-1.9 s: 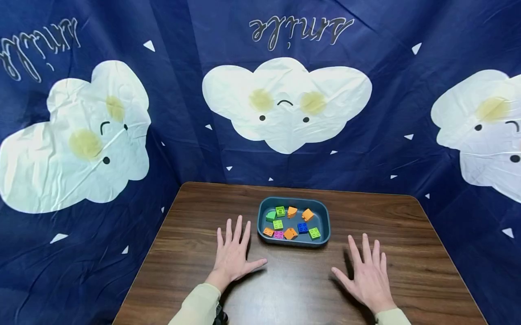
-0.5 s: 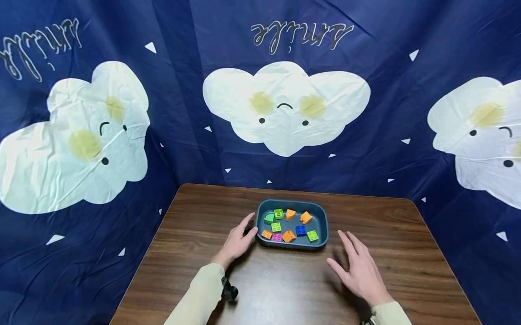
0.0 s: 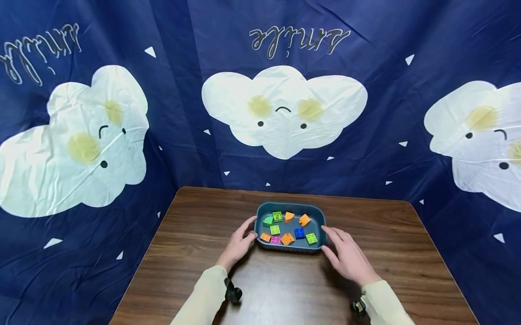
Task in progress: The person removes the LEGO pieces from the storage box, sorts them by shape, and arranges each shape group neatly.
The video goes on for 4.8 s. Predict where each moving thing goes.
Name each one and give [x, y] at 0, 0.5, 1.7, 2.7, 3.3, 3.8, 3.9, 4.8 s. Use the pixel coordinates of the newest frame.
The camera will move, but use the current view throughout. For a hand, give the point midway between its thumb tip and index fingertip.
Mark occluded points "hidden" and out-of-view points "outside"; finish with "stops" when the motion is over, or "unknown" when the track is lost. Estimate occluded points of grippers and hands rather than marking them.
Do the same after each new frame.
lime green square brick: [311, 238] [311, 238] hidden [301, 240] [271, 267] [261, 264] stops
right hand: [316, 238] [303, 234] [303, 241] [291, 243] [262, 268] [253, 267] stops

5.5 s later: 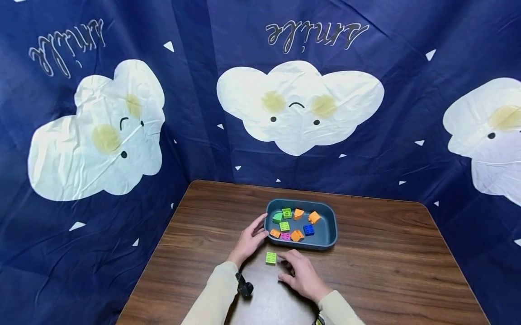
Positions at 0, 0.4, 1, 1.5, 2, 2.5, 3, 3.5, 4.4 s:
blue square brick: [309, 230] [309, 230] [309, 230] [309, 230] [307, 230] [310, 229] [312, 224] [300, 249] [292, 262]
right hand: [272, 266] [291, 239] [305, 225] [300, 230] [299, 233] [302, 232] [302, 228] [291, 250] [283, 265]

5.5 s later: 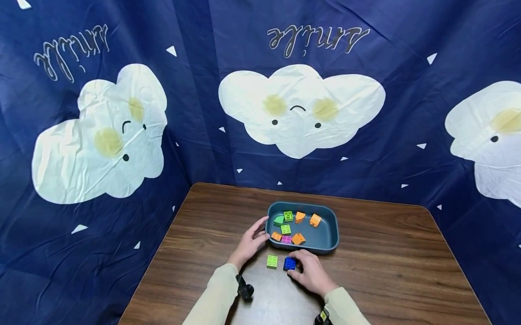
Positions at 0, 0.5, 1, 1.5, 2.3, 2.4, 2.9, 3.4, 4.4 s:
right hand: [281, 266] [281, 266] [280, 266] [280, 266] [280, 267] [280, 267] [281, 267] [285, 266] [284, 230]

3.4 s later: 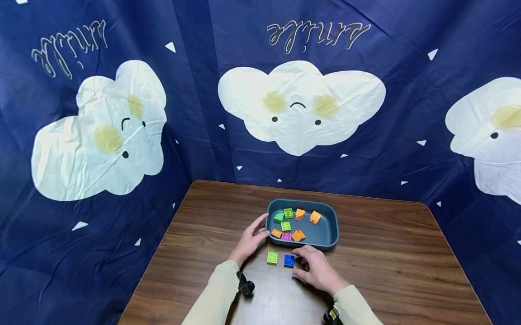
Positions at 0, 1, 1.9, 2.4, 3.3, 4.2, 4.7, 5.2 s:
lime green square brick: [286, 226] [286, 226] [286, 226] [288, 225] [305, 227] [305, 261] stops
right hand: [285, 263] [284, 227] [278, 228] [281, 227] [297, 229] [297, 263] stops

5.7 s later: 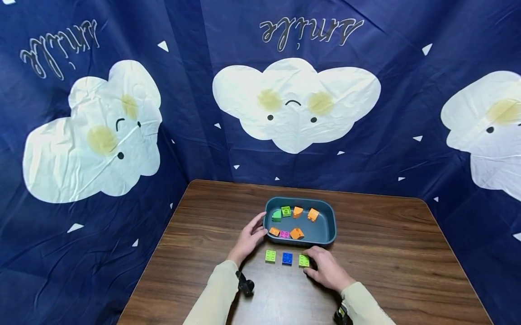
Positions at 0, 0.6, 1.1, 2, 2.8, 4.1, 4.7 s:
magenta square brick: [284, 235] [284, 235] [284, 235] [284, 235] [284, 232] [298, 224] [304, 231]
right hand: [297, 263] [293, 260] [287, 242] [277, 232] [276, 234] [290, 226] [294, 235]

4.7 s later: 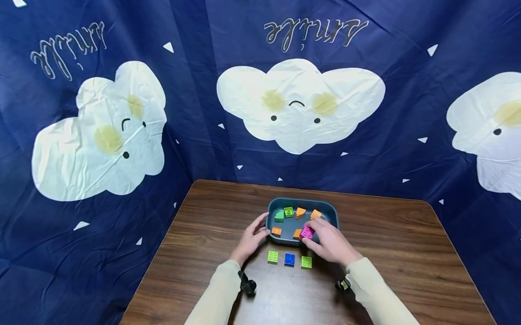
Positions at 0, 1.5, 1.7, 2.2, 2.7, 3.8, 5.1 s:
magenta square brick: [307, 232] [323, 262] stops
right hand: [297, 235] [314, 264] [314, 265] [315, 265] [315, 265] [315, 266] [315, 260]

